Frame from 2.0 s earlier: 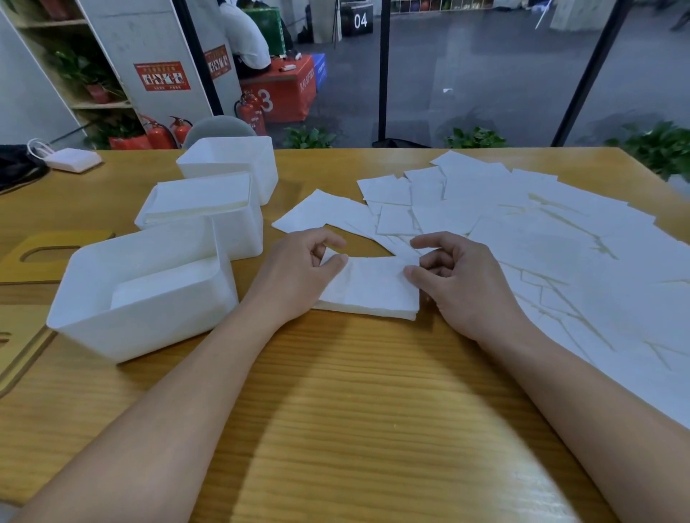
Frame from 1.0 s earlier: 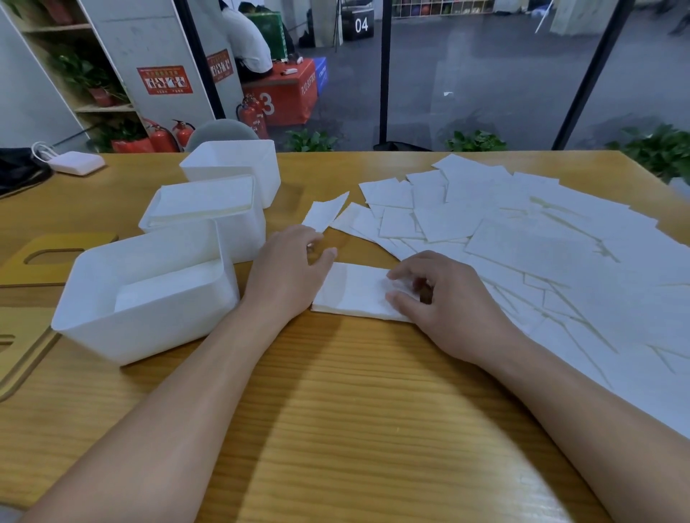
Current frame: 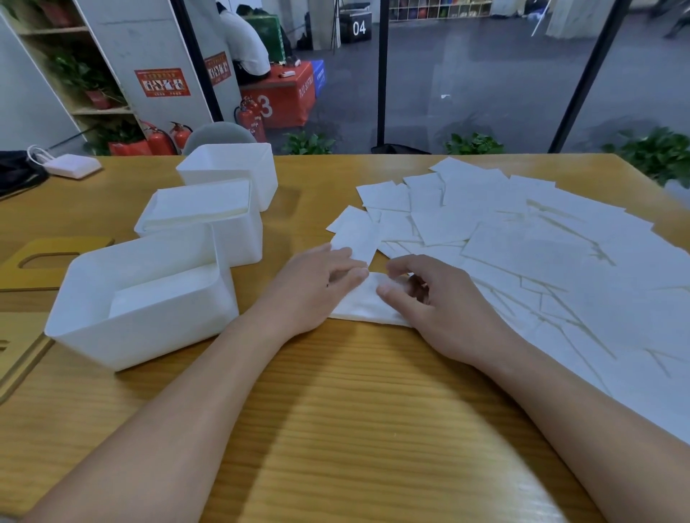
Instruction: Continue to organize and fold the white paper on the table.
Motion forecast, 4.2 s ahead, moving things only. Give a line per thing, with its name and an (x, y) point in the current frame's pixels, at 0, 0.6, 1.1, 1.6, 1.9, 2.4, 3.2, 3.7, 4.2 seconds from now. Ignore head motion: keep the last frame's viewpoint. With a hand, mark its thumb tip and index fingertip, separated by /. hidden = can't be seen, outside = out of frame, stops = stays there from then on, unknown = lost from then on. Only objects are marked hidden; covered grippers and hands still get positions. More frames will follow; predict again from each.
stack of folded white tissues: (364, 302) (364, 302) (364, 302) (364, 302) (364, 302) (362, 304) (356, 313) stops
white tissue sheet: (356, 239) (398, 260) (390, 265) (376, 284) (369, 289) (362, 299) (358, 304) stops
left hand: (362, 268)/(362, 278) (374, 287)/(380, 279) (374, 254)/(367, 215) (352, 260)/(343, 209) (344, 264)/(340, 221) (358, 261)/(354, 246) (359, 276)/(357, 260) (360, 277)/(359, 260) (345, 254)/(375, 240)
right hand: (385, 287)/(389, 275) (445, 215)/(419, 240) (411, 264)/(418, 220) (405, 273)/(408, 253) (403, 282)/(407, 257) (377, 308)/(377, 288) (385, 290)/(406, 283) (384, 293)/(403, 274) (366, 306)/(363, 272)

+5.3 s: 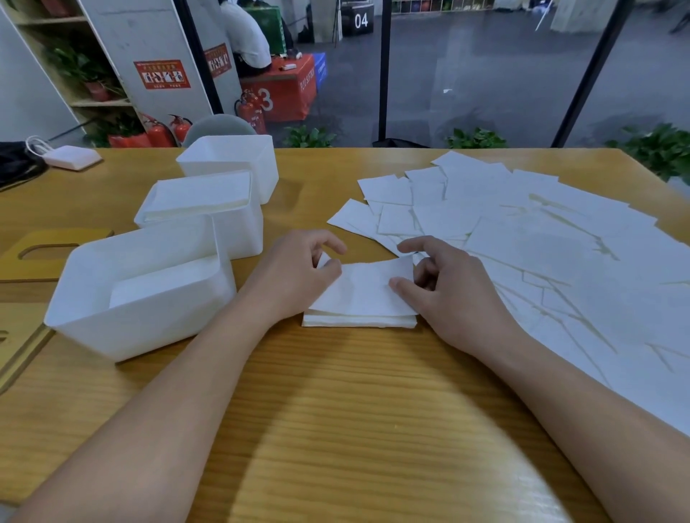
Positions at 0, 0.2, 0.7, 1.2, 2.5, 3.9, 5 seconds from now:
white tissue sheet: (355, 218) (355, 218) (355, 218) (357, 225) (358, 287) (356, 300) (356, 300)
white tissue sheet: hidden hidden hidden hidden (358, 221) (356, 250) (389, 254)
left hand: (337, 258)/(347, 251) (336, 266)/(344, 261) (353, 268)/(360, 264) (350, 240)/(349, 215) (332, 274)/(350, 230) (329, 250)/(336, 233) (347, 244)/(364, 228)
right hand: (396, 279)/(400, 252) (393, 285)/(400, 262) (382, 280)/(391, 260) (382, 273)/(377, 253) (402, 290)/(395, 261) (379, 276)/(374, 278) (401, 251)/(410, 230)

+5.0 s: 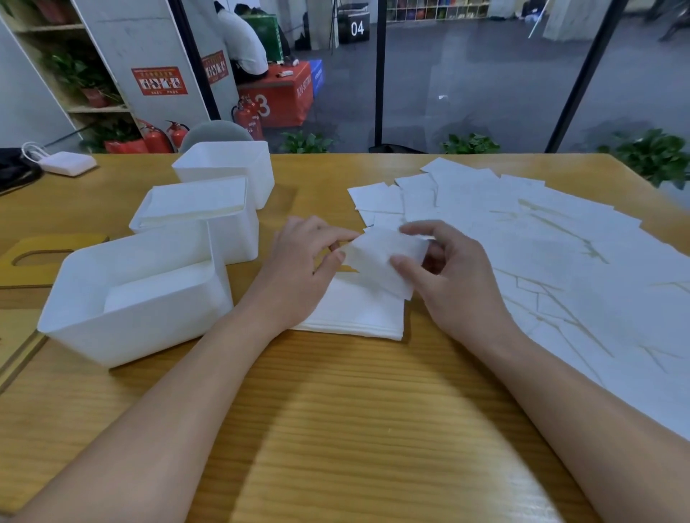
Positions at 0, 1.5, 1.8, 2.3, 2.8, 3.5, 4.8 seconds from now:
stack of folded white tissues: (351, 310) (351, 310) (369, 319) (370, 327) (361, 331) stops
spread pile of loose white tissues: (535, 259) (534, 260) (520, 259) (501, 257) stops
white tissue sheet: (383, 259) (358, 303) (371, 312) (374, 322) (366, 324) (366, 324) hidden
white tissue sheet: hidden hidden hidden hidden (346, 266) (377, 262) (359, 319)
left hand: (341, 249)/(358, 233) (353, 270)/(359, 262) (370, 282)/(379, 281) (378, 290)/(382, 290) (369, 272)/(371, 261) (362, 244)/(358, 230) (339, 261)/(343, 270)
right hand: (394, 256)/(402, 234) (412, 273)/(428, 252) (421, 264)/(418, 278) (400, 274)/(389, 281) (378, 278)/(360, 274) (415, 254)/(409, 257) (369, 299)/(369, 283)

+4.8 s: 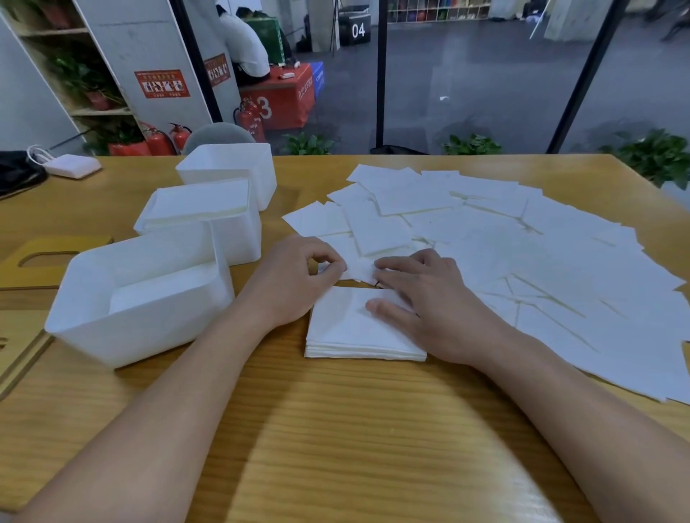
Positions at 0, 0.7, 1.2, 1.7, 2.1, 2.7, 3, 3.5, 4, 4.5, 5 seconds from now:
white tissue sheet: (350, 259) (350, 259) (349, 259) (342, 256) (361, 260) (374, 273) (364, 308) (362, 317) (362, 317) (362, 317) hidden
white tissue sheet: hidden hidden hidden hidden hidden hidden hidden (364, 270) (378, 265) (376, 254) (360, 315)
left hand: (342, 262)/(346, 271) (339, 261)/(342, 269) (332, 260)/(336, 267) (323, 234)/(319, 227) (333, 239)/(333, 222) (345, 244)/(351, 224) (331, 281)/(352, 259) (337, 254)/(339, 263) (337, 262)/(356, 249) (335, 228)/(337, 237) (325, 289)/(347, 271)
right hand: (372, 299)/(371, 284) (374, 296)/(375, 280) (370, 302)/(365, 287) (369, 297)/(369, 266) (380, 288)/(380, 258) (412, 256)/(405, 245) (400, 290)/(399, 274) (392, 298)/(386, 280) (422, 281)/(409, 278) (432, 234)/(424, 232) (400, 293)/(396, 274)

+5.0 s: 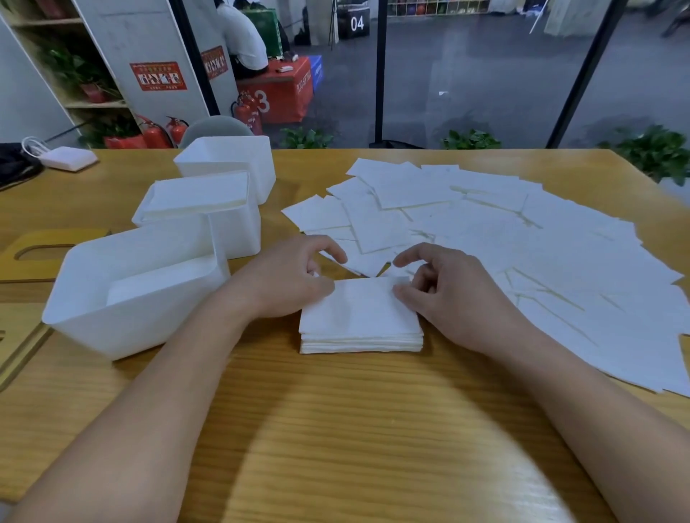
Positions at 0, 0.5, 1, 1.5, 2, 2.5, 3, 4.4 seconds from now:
white tissue sheet: hidden (356, 261) (353, 256) (365, 257) (362, 303) (358, 315) stops
white tissue sheet: hidden hidden hidden hidden hidden (360, 258) (359, 260) (378, 262)
left hand: (326, 282)/(347, 265) (338, 276)/(348, 280) (346, 255)/(358, 234) (312, 225)/(336, 255) (359, 280)/(367, 237) (346, 264)/(352, 272) (349, 266)/(357, 266) (342, 250)/(330, 265)
right hand: (400, 286)/(396, 267) (363, 295)/(355, 281) (370, 284)/(367, 264) (408, 239)/(405, 208) (398, 293)/(386, 256) (371, 284)/(371, 275) (370, 279)/(378, 261) (418, 234)/(421, 213)

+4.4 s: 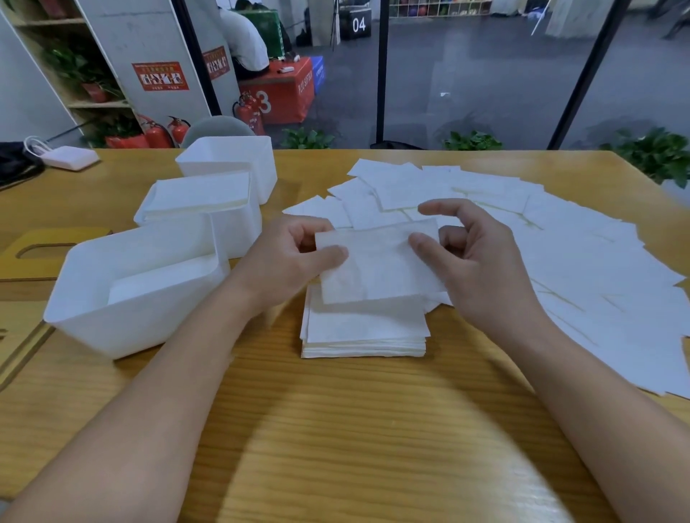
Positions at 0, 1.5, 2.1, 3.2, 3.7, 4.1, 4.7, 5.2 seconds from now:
stack of folded white tissues: (364, 331) (364, 331) (364, 331) (362, 328) (365, 349) (345, 361) (340, 404) (335, 399)
spread pile of loose white tissues: (505, 254) (478, 247) stops
white tissue sheet: (379, 262) (363, 313) (363, 313) hidden hidden hidden hidden hidden
white tissue sheet: hidden (384, 255) (378, 242) (362, 310) (363, 316) hidden hidden hidden
left hand: (343, 250)/(332, 265) (364, 273)/(372, 263) (347, 234)/(351, 241) (359, 333)/(337, 293) (364, 338)/(353, 293) (343, 329)/(293, 249) (324, 346)/(241, 260) (331, 358)/(256, 261)
right hand: (419, 234)/(422, 213) (396, 274)/(401, 215) (427, 238)/(423, 245) (381, 327)/(375, 269) (382, 340)/(371, 273) (371, 321)/(382, 272) (373, 340)/(403, 269) (382, 292)/(404, 260)

